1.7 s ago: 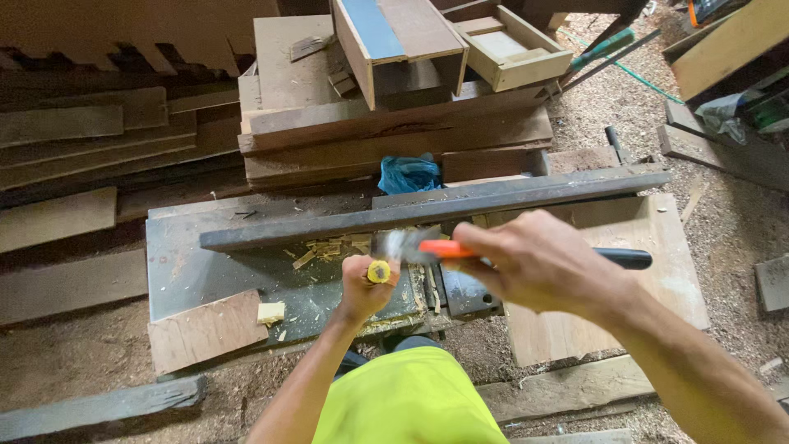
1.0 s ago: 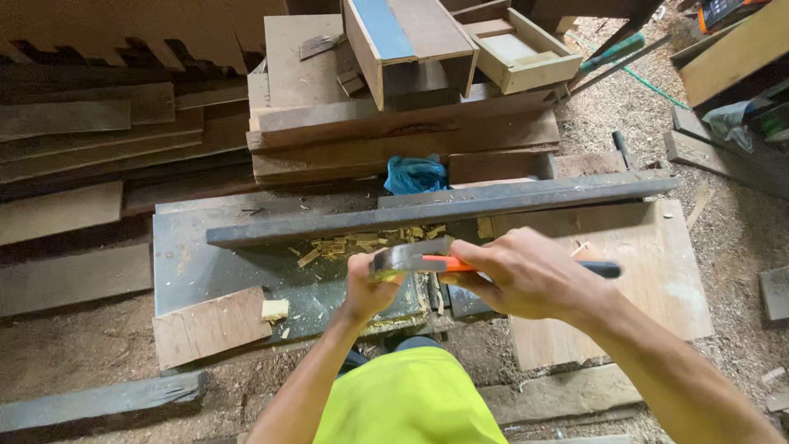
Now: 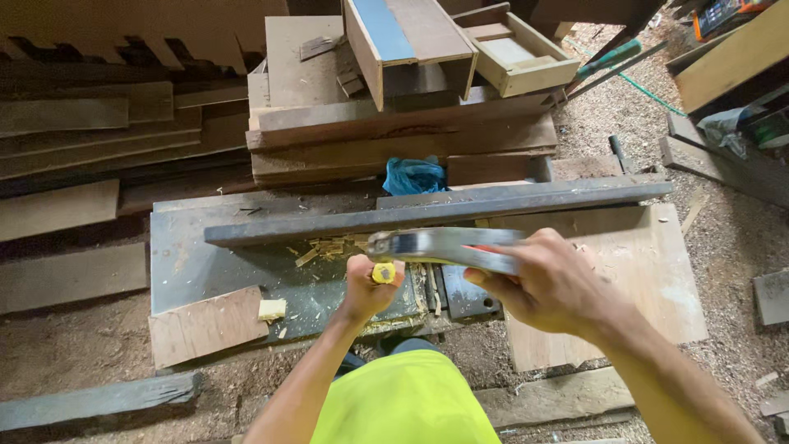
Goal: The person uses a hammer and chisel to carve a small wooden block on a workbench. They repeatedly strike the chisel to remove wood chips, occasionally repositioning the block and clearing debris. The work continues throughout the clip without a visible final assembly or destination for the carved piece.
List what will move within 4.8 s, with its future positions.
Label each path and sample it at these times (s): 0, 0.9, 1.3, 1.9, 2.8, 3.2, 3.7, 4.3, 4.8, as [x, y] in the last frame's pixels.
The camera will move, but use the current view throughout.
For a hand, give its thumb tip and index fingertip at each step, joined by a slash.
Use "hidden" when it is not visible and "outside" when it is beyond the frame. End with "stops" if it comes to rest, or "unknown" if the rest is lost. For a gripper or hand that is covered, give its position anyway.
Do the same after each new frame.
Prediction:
claw hammer with orange and black handle: [475, 250] [456, 271] [462, 260] [477, 228] [457, 263] [450, 273] [464, 251] [447, 269] [460, 258]
left hand: [407, 267]/[397, 281] [407, 269]/[404, 278] [408, 269]/[399, 287] [405, 260]/[384, 280] [402, 260]/[402, 268] [405, 268]/[402, 272] [408, 261]/[388, 276] [410, 267]/[411, 263] [408, 260]/[407, 260]
right hand: [468, 278]/[465, 265] [451, 285]/[460, 271] [453, 278]/[463, 269] [467, 248]/[457, 233] [445, 279]/[451, 263] [449, 287]/[462, 272] [462, 269]/[477, 258] [441, 286]/[457, 274] [455, 280]/[467, 267]

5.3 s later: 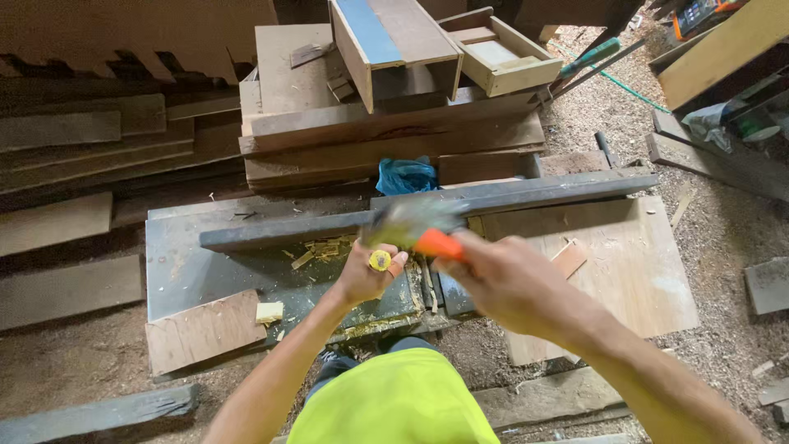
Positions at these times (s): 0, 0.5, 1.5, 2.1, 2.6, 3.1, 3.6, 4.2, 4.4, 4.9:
claw hammer with orange and black handle: [446, 247] [441, 271] [427, 248] hidden hidden hidden hidden hidden [441, 257] [441, 257]
chisel with yellow handle: [378, 263] [379, 268] [289, 252] [296, 248] [298, 254] [302, 260] [303, 251] [293, 260] [296, 261] [303, 261]
small yellowish wooden block: hidden hidden [377, 272] [389, 261] [390, 266] [391, 270] [388, 271] [386, 268] [389, 270] [393, 272]
left hand: [405, 256]/[394, 272] [407, 267]/[410, 257] [258, 218]/[255, 240] [265, 219]/[260, 240] [270, 226]/[264, 245] [276, 229]/[270, 247] [274, 237]/[285, 254] [240, 227]/[260, 259] [243, 229]/[262, 260] [249, 234]/[264, 262]
right hand: [443, 266]/[442, 260] [435, 288]/[452, 279] [424, 260]/[436, 262] [395, 231]/[402, 254] [396, 235]/[404, 262] [395, 240]/[404, 262] [396, 241]/[401, 267] [388, 236]/[394, 266] [390, 240]/[386, 264] [393, 247]/[382, 260]

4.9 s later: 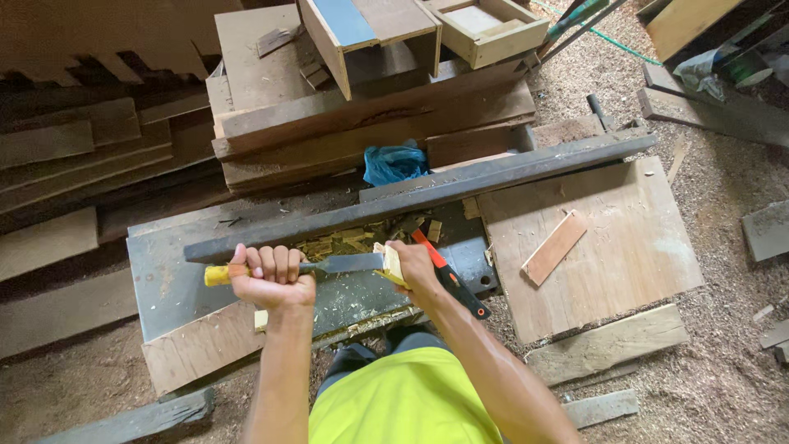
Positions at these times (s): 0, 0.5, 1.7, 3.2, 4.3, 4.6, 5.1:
chisel with yellow handle: [296, 269] [326, 249] [337, 241] [345, 237] [352, 256] [347, 253] [345, 251]
small yellowish wooden block: [392, 265] [385, 241] [376, 252] [386, 228] [379, 246] [376, 243] [387, 247]
left hand: [235, 246]/[255, 275] [355, 240]/[349, 229] [363, 240]/[357, 229] [366, 233]/[365, 223] [357, 261]/[356, 245] [358, 254]/[358, 252] [369, 246]/[369, 257]
right hand: [390, 241]/[380, 255] [396, 236]/[395, 240] [367, 266]/[365, 259] [377, 230]/[383, 222] [383, 257]/[387, 246] [381, 257]/[382, 241] [384, 260]/[389, 250]

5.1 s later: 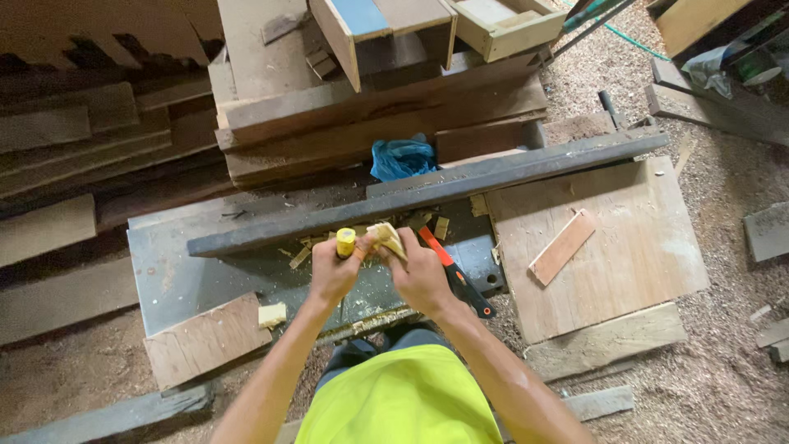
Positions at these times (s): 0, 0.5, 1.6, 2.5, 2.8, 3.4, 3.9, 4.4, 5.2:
chisel with yellow handle: [345, 244] [353, 261] [345, 280] [352, 259] [350, 269] [342, 254] [344, 256] [348, 263] [340, 272]
small yellowish wooden block: [388, 242] [394, 259] [393, 273] [391, 253] [388, 258] [385, 260] [394, 252] stops
left hand: [370, 240]/[370, 251] [379, 263]/[376, 262] [370, 268]/[379, 258] [384, 268]/[375, 247] [370, 268]/[374, 237] [374, 254]/[368, 247] [379, 263]/[384, 246] [382, 260]/[375, 242] [374, 255]/[371, 241]
right hand: [385, 255]/[391, 245] [385, 267]/[391, 253] [378, 266]/[382, 255] [379, 266]/[387, 237] [372, 271]/[375, 253] [370, 272]/[373, 254] [381, 267]/[378, 248] [390, 259]/[385, 224] [382, 262]/[379, 221]

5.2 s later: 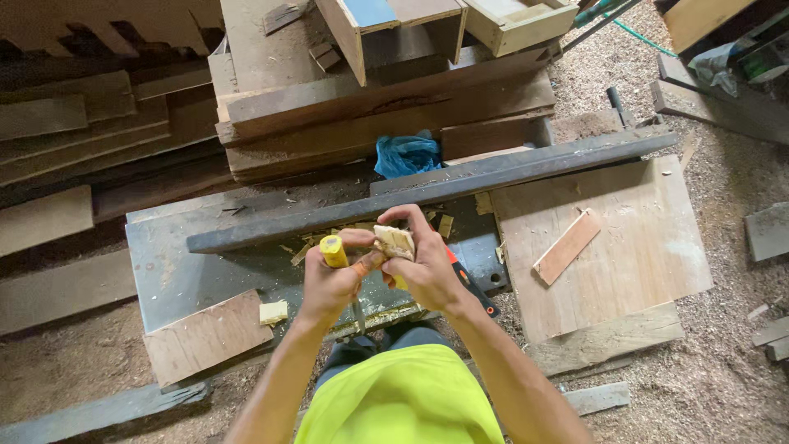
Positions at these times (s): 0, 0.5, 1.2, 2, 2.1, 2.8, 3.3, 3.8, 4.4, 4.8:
chisel with yellow handle: [343, 271] [348, 278] [344, 282] [337, 271] [333, 269] [352, 282] [363, 289] [358, 309] [330, 283] [345, 277]
small yellowish wooden block: [396, 250] [400, 248] [396, 255] [396, 275] [394, 276] [388, 276] [388, 274] [380, 290] [394, 275] [392, 269]
left hand: [377, 255]/[374, 240] [382, 256]/[375, 236] [375, 280]/[376, 269] [375, 265]/[369, 250] [372, 265]/[373, 252] [367, 288]/[369, 272] [373, 294]/[369, 282] [365, 307]/[362, 302] [363, 273]/[369, 283] [379, 287]/[373, 260]
right hand: [386, 262]/[383, 221] [390, 261]/[389, 217] [388, 260]/[381, 224] [385, 279]/[384, 261] [383, 280]/[385, 262] [380, 290]/[375, 270] [394, 288]/[379, 261] [380, 301]/[370, 287] [380, 287]/[382, 273] [382, 274]/[382, 262]

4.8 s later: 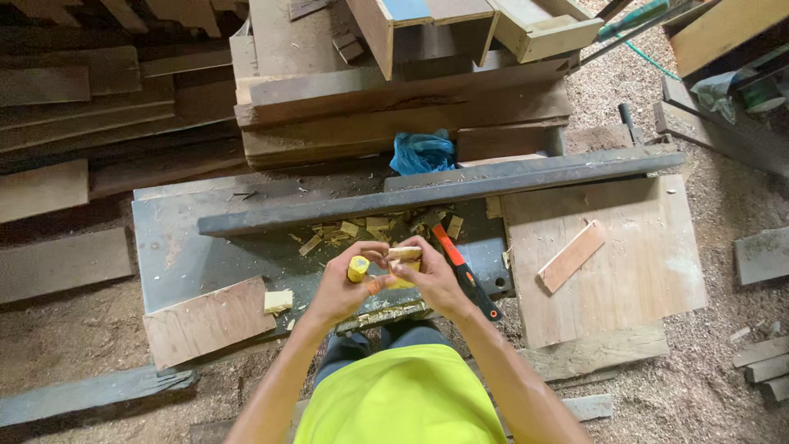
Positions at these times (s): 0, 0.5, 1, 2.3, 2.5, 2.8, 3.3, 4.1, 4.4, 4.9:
chisel with yellow handle: [356, 270] [347, 269] [323, 257] [388, 282] [368, 268] [363, 271] [367, 273] [368, 278] [366, 271] [378, 270]
left hand: [390, 281]/[385, 254] [367, 259]/[366, 255] [347, 241]/[346, 265] [413, 267]/[399, 279] [392, 254]/[391, 270] [390, 256]/[384, 275] [396, 257]/[385, 276] [391, 257]/[385, 276] [387, 250]/[385, 274] [400, 254]/[390, 274]
right hand: [393, 269]/[394, 257] [378, 265]/[385, 261] [386, 276]/[409, 240] [411, 283]/[397, 254] [411, 285]/[395, 256] [410, 282]/[396, 254] [412, 282]/[397, 254] [412, 280]/[397, 252] [421, 270]/[408, 243] [455, 271]/[459, 266]

